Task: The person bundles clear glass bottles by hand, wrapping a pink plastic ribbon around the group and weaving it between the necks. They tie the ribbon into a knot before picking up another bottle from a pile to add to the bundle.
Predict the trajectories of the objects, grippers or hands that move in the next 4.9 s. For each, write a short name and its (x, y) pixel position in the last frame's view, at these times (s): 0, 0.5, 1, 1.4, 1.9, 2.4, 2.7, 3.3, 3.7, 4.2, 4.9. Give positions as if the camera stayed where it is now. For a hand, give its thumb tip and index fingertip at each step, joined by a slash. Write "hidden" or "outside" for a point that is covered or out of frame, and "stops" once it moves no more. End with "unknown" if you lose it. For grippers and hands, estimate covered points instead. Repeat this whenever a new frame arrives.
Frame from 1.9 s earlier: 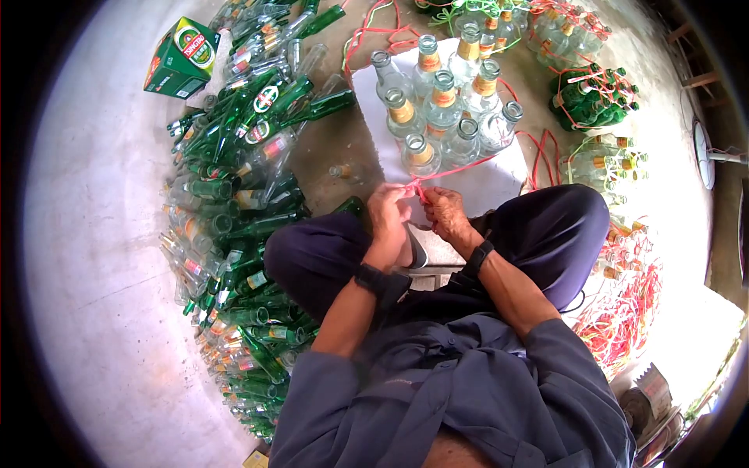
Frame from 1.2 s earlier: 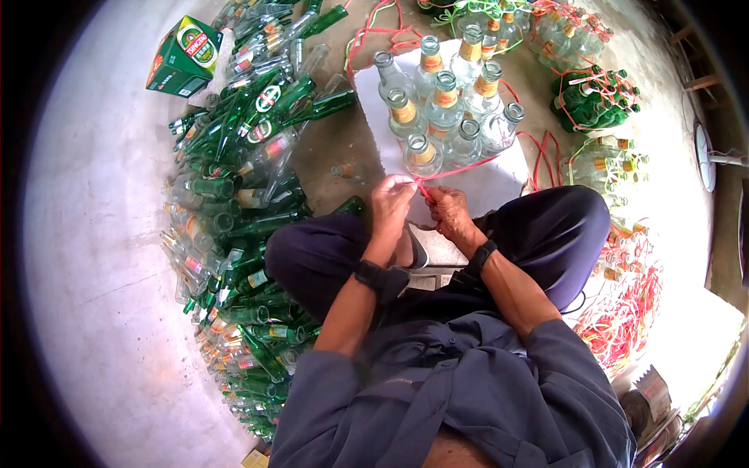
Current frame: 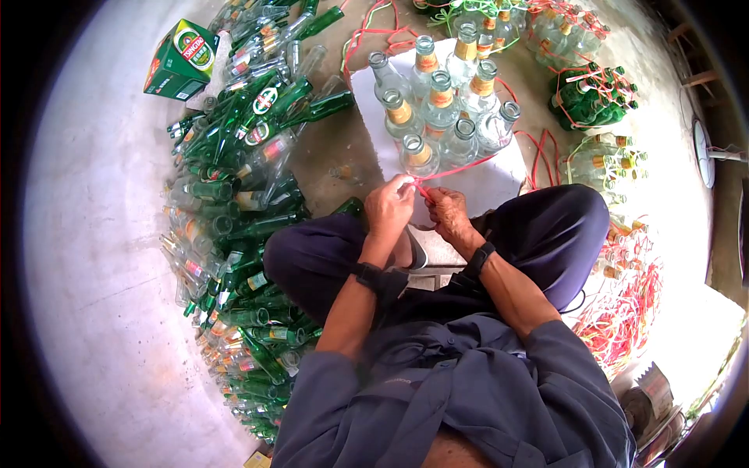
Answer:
left hand: (413, 185)/(411, 178) (412, 188)/(403, 177) (408, 184)/(407, 182) (407, 182)/(403, 180) (400, 170)/(403, 177) (400, 168)/(404, 175) (402, 173)/(405, 175) (410, 175)/(410, 179) (399, 173)/(403, 178) stops
right hand: (427, 187)/(426, 196) (427, 186)/(426, 195) (427, 187)/(426, 194) (431, 184)/(431, 191) (434, 185)/(435, 193) (432, 202)/(430, 209) (426, 201)/(425, 208) (428, 195)/(426, 203) (434, 190)/(432, 199) stops

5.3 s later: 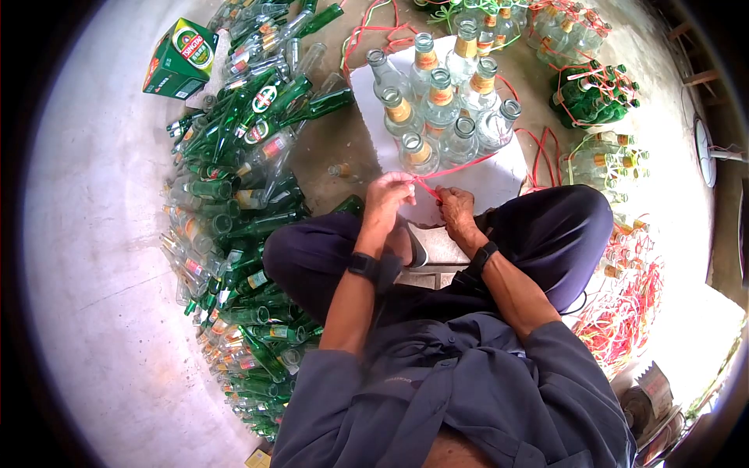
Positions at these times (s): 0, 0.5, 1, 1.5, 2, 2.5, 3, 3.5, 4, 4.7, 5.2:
pink plastic ribbon: (419, 180) (418, 181) (419, 181) (417, 180) (423, 180) (421, 178) (421, 180) (420, 180) (413, 186) (413, 200) (421, 194)
left hand: (411, 180)/(411, 177) (403, 178)/(403, 174) (405, 181)/(406, 176) (398, 177)/(394, 172) (397, 170)/(391, 165) (400, 175)/(403, 180) (417, 178)/(425, 186) (414, 172)/(424, 183) (400, 192)/(404, 185) (409, 212)/(412, 204) (399, 210)/(411, 211)
right hand: (438, 182)/(435, 195) (437, 182)/(435, 195) (435, 179)/(436, 195) (434, 183)/(433, 198) (444, 181)/(443, 195) (450, 184)/(451, 193) (426, 202)/(431, 203) (427, 207)/(431, 215) (427, 225)/(434, 230) (446, 233)/(453, 234) (433, 192)/(443, 199)

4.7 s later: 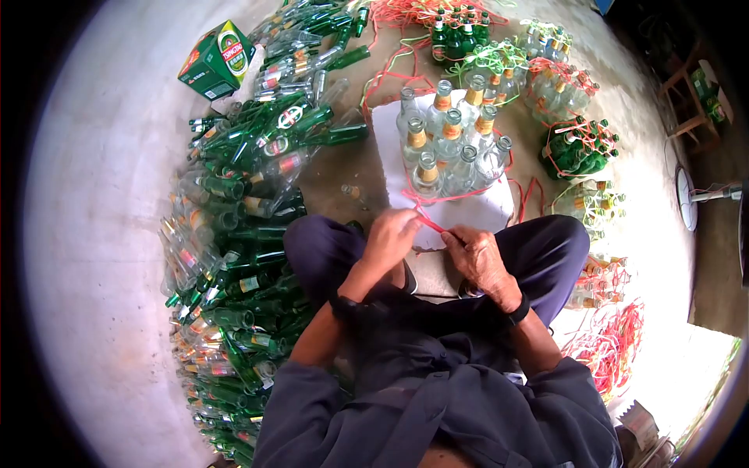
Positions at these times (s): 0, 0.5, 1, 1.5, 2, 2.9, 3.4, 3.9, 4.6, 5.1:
pink plastic ribbon: (421, 208) (430, 200) (427, 188) (431, 179) (444, 186) (475, 171) (483, 176) (499, 130) (475, 113) (454, 158)
left hand: (416, 219)/(419, 214) (414, 208)/(422, 211) (414, 179)/(429, 167) (423, 172)/(425, 148) (439, 160)/(427, 150) (437, 163)/(421, 157) (414, 133)/(413, 133) (398, 97)/(397, 102) (423, 89)/(419, 71) (419, 91)/(405, 75)
right hand: (447, 235)/(452, 238) (439, 201)/(446, 209) (439, 196)/(436, 212) (434, 182)/(430, 200) (456, 189)/(451, 202) (549, 161)/(560, 171) (542, 96)/(543, 102) (473, 48)/(479, 55) (404, 72)/(413, 70) (385, 70)/(379, 66)

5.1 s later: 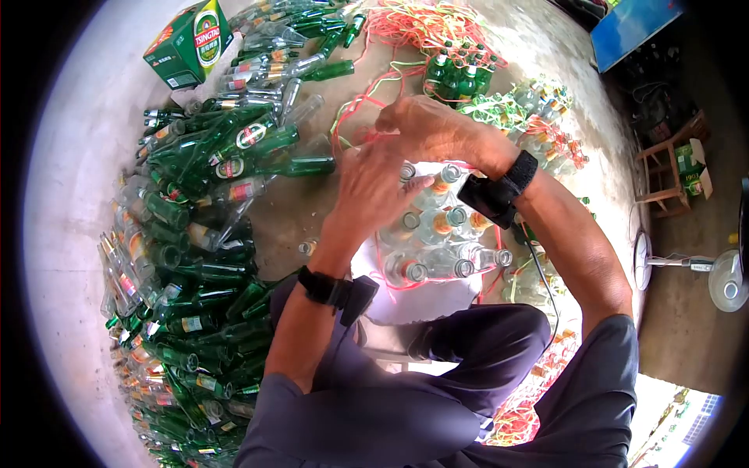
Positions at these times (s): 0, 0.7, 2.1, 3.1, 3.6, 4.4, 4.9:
pink plastic ribbon: (451, 278) (413, 172) (411, 302) (426, 278) stops
left hand: (426, 177)/(412, 149) (347, 198)/(337, 170) (392, 403)/(404, 373) (418, 281)/(397, 250) (409, 277)/(405, 261) (415, 282)/(398, 261) (411, 281)/(396, 257)
right hand: (390, 140)/(382, 127) (525, 219)/(514, 212) (408, 303)/(396, 304) (404, 319)/(401, 317) (437, 288)/(454, 277) (464, 286)/(486, 273) (445, 264)/(452, 270)

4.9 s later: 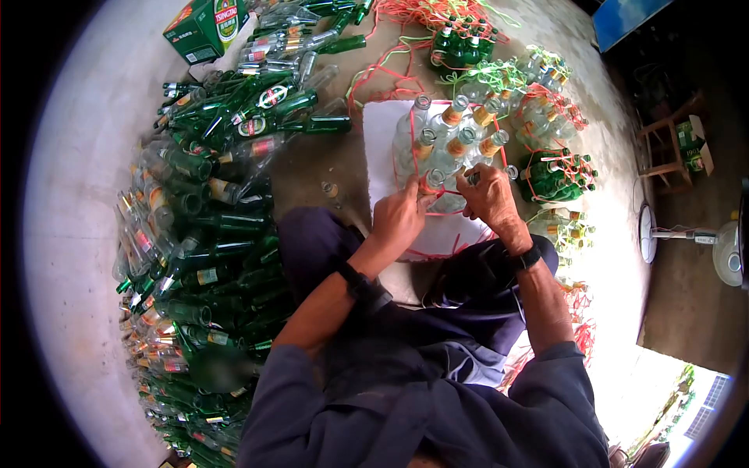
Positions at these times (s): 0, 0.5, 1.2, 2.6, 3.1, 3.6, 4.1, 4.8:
pink plastic ribbon: (445, 193) (442, 193) (417, 169) (416, 169) (415, 168) (417, 167) (420, 153) (417, 152)
bundle of clear glass bottles: (451, 157) (451, 156) (447, 154) (445, 153) (443, 152) (437, 164) (444, 153) (449, 148)
left hand: (430, 197)/(416, 176) (431, 196)/(414, 174) (426, 193)/(417, 174) (430, 195)/(413, 169) (430, 194)/(417, 168) (429, 199)/(412, 174) (425, 202)/(426, 190) (414, 213)/(414, 194)
right hand: (460, 174)/(466, 183) (459, 190)/(466, 187) (463, 102)/(466, 104) (459, 132)/(474, 128) (454, 132)/(471, 130) (349, 115)/(366, 99) (303, 178)/(309, 174) (318, 190)/(318, 190)

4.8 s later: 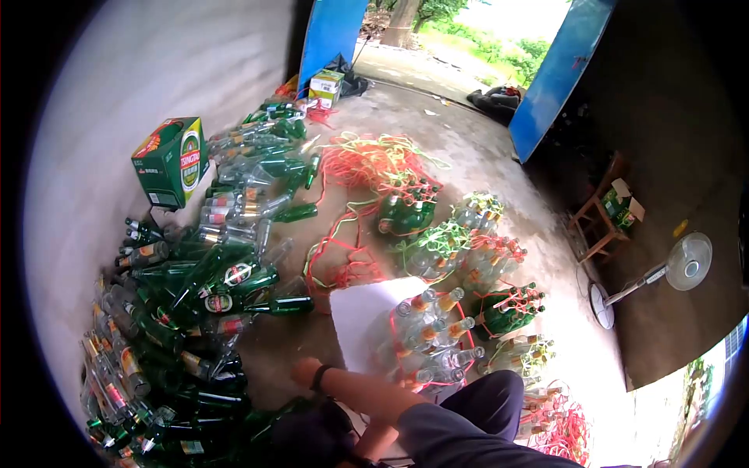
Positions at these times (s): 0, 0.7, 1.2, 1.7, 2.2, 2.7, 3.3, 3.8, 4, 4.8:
pink plastic ribbon: (398, 349) (395, 328) (428, 380) stops
clear glass bottle with gold neck label: hidden (295, 385) (410, 398) (521, 312) (498, 338) (482, 346) (473, 347) (469, 349) stops
left hand: (406, 400)/(402, 384) (411, 385)/(407, 378) (426, 389)/(409, 371) (420, 387)/(407, 368) (418, 385)/(401, 366) stops
right hand: (300, 378)/(299, 377) (289, 373)/(289, 368) (464, 335)/(458, 324) (594, 264)/(585, 281) (559, 294)/(558, 305) (516, 314)/(521, 314) (497, 319)/(505, 322) (489, 319)/(498, 318) (486, 312)/(493, 312) (486, 331)/(497, 306)

